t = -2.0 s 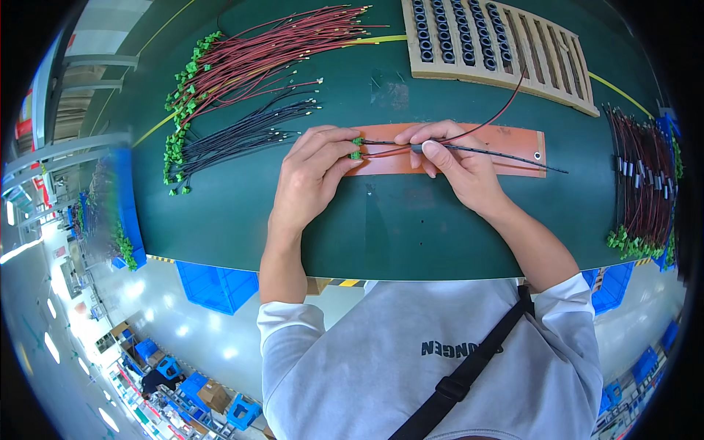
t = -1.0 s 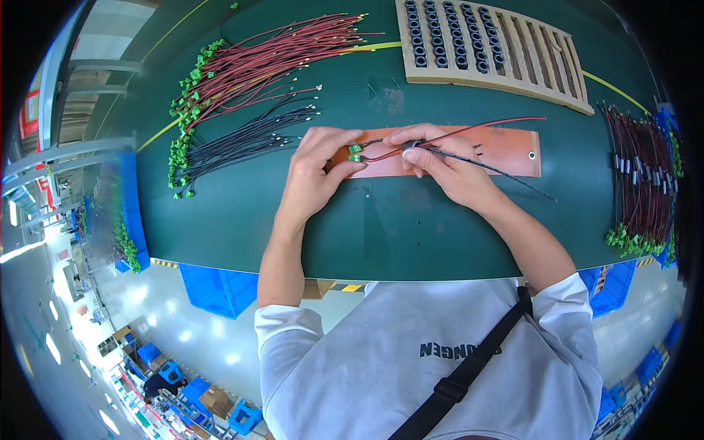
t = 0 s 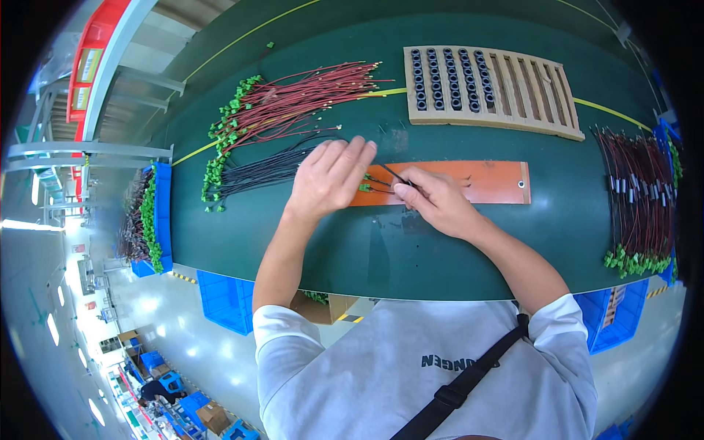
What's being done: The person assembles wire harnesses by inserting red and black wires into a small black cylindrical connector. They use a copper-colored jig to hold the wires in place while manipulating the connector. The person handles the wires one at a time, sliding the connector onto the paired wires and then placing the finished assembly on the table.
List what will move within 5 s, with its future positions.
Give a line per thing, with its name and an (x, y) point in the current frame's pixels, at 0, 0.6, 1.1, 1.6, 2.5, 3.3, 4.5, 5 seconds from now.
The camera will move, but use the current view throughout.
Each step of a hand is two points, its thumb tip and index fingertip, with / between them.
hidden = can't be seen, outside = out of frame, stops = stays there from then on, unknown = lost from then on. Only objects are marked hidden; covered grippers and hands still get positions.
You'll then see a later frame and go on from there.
red and black wire pair with black cylindrical connector: (406, 184) (407, 193) (410, 184) (411, 183) (412, 181) (407, 186) (450, 186) (455, 184)
left hand: (354, 166)/(367, 143) (327, 166)/(330, 159) (371, 181)/(366, 174) (375, 199)/(369, 194) (383, 208)/(375, 205) (391, 198)/(386, 199) (447, 182)/(451, 184) (446, 188)/(449, 191)
right hand: (399, 190)/(400, 190) (406, 177)/(405, 189) (412, 162)/(407, 179) (413, 161)/(408, 178) (414, 160)/(407, 176) (407, 168)/(405, 173) (478, 179)/(469, 174) (469, 180)/(466, 179)

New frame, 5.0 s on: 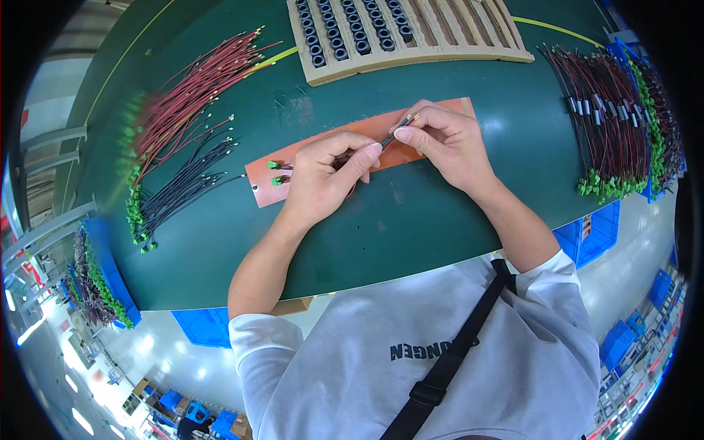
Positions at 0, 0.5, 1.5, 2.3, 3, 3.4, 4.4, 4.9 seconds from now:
red and black wire pair with black cylindrical connector: (384, 143) (385, 142) (349, 149) (352, 151) (384, 142) (384, 139) (411, 120) (384, 139)
left hand: (373, 150)/(378, 153) (375, 147)/(378, 153) (333, 166)/(335, 159) (349, 151)/(343, 151) (383, 145)/(372, 132) (389, 148)/(373, 121) (435, 126)/(430, 132) (406, 111)/(408, 112)
right hand: (400, 134)/(396, 134) (398, 135)/(396, 134) (417, 130)/(428, 132) (415, 131)/(428, 135) (437, 121)/(453, 128) (449, 118)/(462, 128) (446, 111)/(459, 122) (447, 109)/(471, 126)

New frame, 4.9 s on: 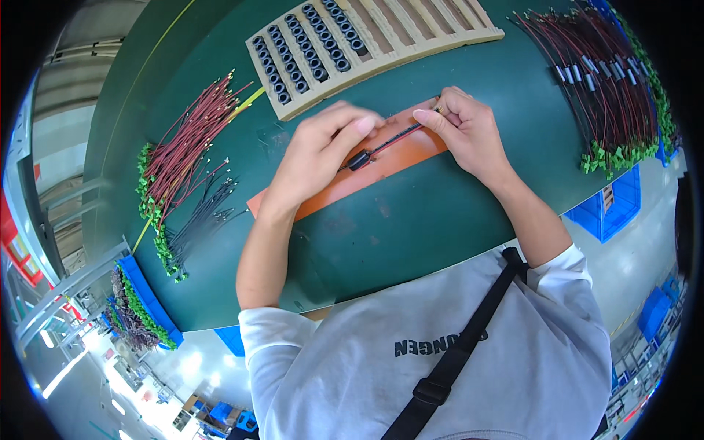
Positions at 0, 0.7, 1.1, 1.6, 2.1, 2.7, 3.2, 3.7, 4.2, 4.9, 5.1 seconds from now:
red and black wire pair with black cylindrical connector: (359, 161) (358, 169) (355, 173) (353, 170) (352, 169) (359, 177) (348, 169) stops
left hand: (372, 130)/(378, 128) (358, 174)/(363, 162) (360, 189)/(365, 164) (358, 182)/(364, 159) (353, 178)/(362, 160) (364, 186)/(368, 171) (365, 177)/(360, 150) (361, 170)/(352, 137) (365, 172)/(358, 148) stops
right hand: (415, 115)/(446, 125) (408, 116)/(435, 126) (407, 112)/(437, 126) (408, 112)/(438, 126) (407, 121)/(439, 130) (506, 54)/(493, 74) (407, 108)/(393, 123) (408, 110)/(395, 120) (396, 125)/(387, 125) (410, 108)/(381, 111) (417, 106)/(385, 107)

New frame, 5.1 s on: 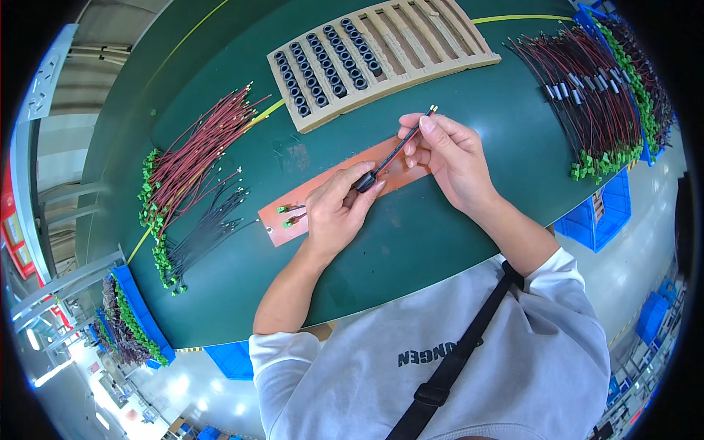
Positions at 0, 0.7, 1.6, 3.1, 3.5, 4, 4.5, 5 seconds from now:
red and black wire pair with black cylindrical connector: (365, 181) (366, 175) (369, 164) (376, 171) (376, 170) (371, 171) (367, 169) (365, 176)
left hand: (377, 185)/(368, 164) (363, 174)/(372, 164) (321, 207)/(307, 175) (301, 222)/(282, 190) (299, 221)/(282, 190) (335, 213)/(328, 202) (370, 177)/(365, 157) (369, 183)/(361, 170)
right hand: (430, 120)/(401, 122) (423, 126)/(408, 125) (424, 134)/(423, 104) (421, 151)/(422, 137) (412, 166)/(410, 143) (376, 185)/(372, 162) (416, 150)/(418, 149) (384, 166)/(381, 167)

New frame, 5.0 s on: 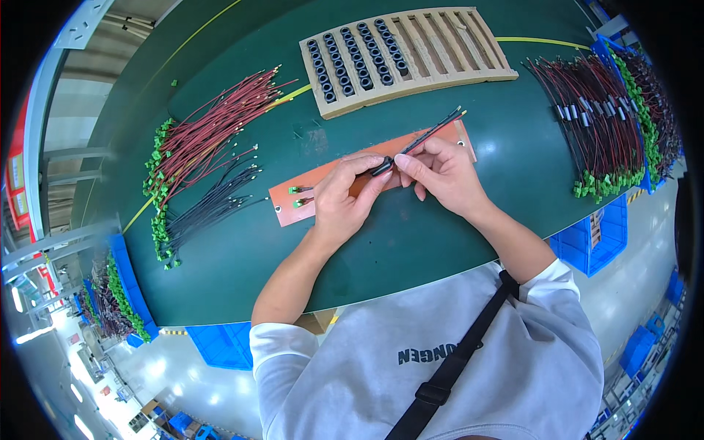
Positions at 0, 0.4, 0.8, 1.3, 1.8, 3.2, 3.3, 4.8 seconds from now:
left hand: (383, 174)/(377, 160) (384, 178)/(378, 160) (383, 188)/(392, 153) (387, 180)/(390, 154) (390, 188)/(374, 162) (303, 207)/(291, 192) (303, 209)/(288, 193) (316, 199)/(301, 174)
right hand: (400, 158)/(397, 161) (400, 162)/(396, 165) (402, 162)/(399, 165) (400, 169)/(397, 163) (419, 241)/(422, 212) (390, 178)/(386, 162) (390, 178)/(387, 161) (375, 170)/(359, 149)

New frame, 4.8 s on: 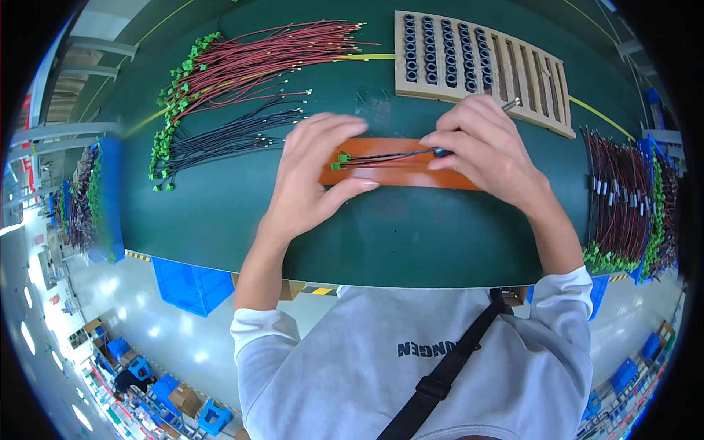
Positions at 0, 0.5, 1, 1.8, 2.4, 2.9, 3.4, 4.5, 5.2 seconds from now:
red and black wire pair with black cylindrical connector: (442, 152) (456, 152) (461, 193) (467, 162) (512, 130) (509, 131) (504, 134) (503, 132) (504, 139)
left hand: (367, 169)/(364, 138) (441, 176)/(447, 183) (443, 207)/(449, 211) (444, 204)/(455, 207) (440, 232)/(453, 218) (443, 240)/(457, 226) (446, 233)/(456, 218) (452, 251)/(463, 240) (447, 251)/(461, 240)
right hand: (439, 165)/(437, 140) (506, 151)/(535, 107) (508, 132)/(479, 137) (477, 146)/(459, 138) (523, 114)/(503, 110) (521, 115)/(500, 112) (524, 127)/(497, 114) (519, 130)/(501, 121) (517, 134)/(496, 117)

